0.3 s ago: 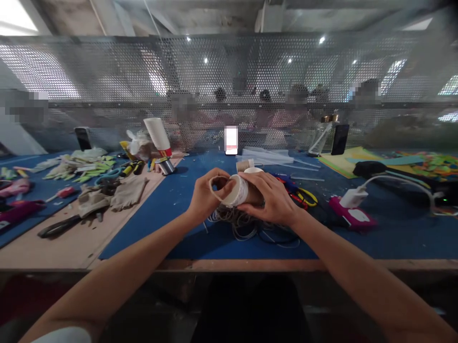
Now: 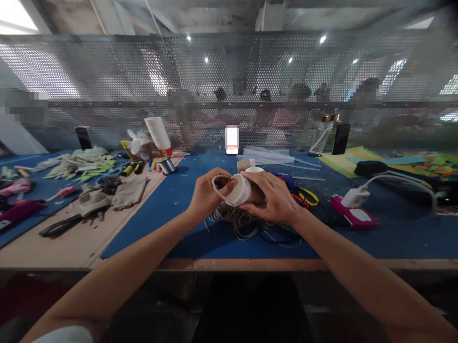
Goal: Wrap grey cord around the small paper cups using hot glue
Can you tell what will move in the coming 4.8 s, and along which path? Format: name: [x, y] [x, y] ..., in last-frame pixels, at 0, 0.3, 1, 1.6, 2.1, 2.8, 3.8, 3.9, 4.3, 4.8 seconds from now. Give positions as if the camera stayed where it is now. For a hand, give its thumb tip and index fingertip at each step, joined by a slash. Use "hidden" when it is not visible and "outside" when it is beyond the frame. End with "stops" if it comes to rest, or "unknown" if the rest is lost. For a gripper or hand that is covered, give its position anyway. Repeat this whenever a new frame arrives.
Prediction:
cord-wrapped paper cup with handle: [242, 191] [241, 191] [241, 189] [241, 188] [244, 187] [245, 186] [261, 162] [262, 162] [271, 153] [267, 157]
left hand: [237, 183]/[232, 182] [238, 183]/[232, 181] [230, 177]/[232, 175] [227, 175]/[233, 174] [227, 174]/[231, 175] [225, 174]/[232, 177] [229, 178]/[237, 169] [229, 177]/[236, 167] [245, 175]/[248, 162] [242, 171]/[241, 161]
right hand: [241, 208]/[241, 174] [242, 208]/[240, 173] [242, 206]/[242, 171] [243, 206]/[243, 171] [244, 204]/[244, 172] [249, 197]/[246, 171] [264, 172]/[273, 146] [264, 171]/[271, 149] [274, 163]/[281, 148] [273, 162]/[277, 151]

